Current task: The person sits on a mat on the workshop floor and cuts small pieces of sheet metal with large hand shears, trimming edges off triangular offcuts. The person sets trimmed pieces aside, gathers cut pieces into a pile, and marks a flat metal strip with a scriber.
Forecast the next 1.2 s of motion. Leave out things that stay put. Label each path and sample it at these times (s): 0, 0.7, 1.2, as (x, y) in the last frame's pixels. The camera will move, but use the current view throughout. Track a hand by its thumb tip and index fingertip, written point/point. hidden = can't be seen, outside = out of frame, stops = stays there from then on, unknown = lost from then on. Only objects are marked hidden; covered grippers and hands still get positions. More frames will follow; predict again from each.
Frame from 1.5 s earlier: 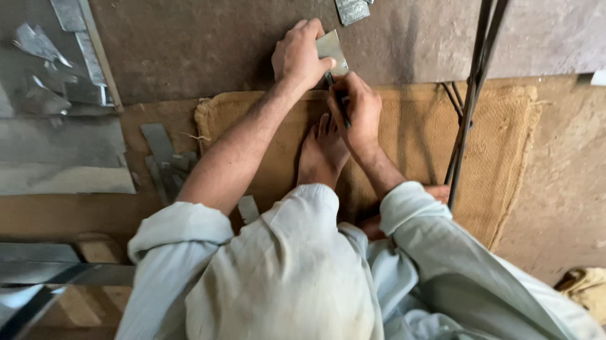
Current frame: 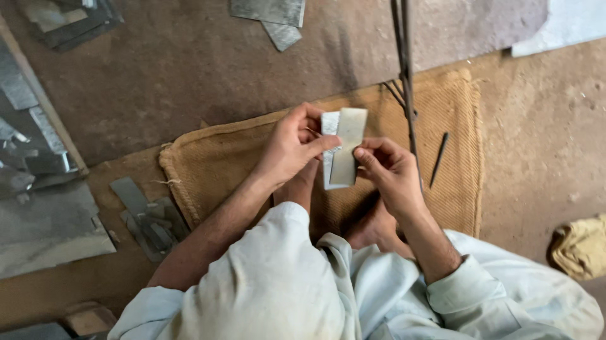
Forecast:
dull grey rectangular metal template: (348, 145) (542, 311) (459, 296)
shiny flat sheet metal strip: (329, 151) (264, 145) hidden
left hand: (334, 138)/(327, 117) (271, 119)/(264, 101) (292, 130)/(295, 113)
right hand: (363, 153)/(361, 148) (548, 321)/(558, 323) (460, 300)/(466, 304)

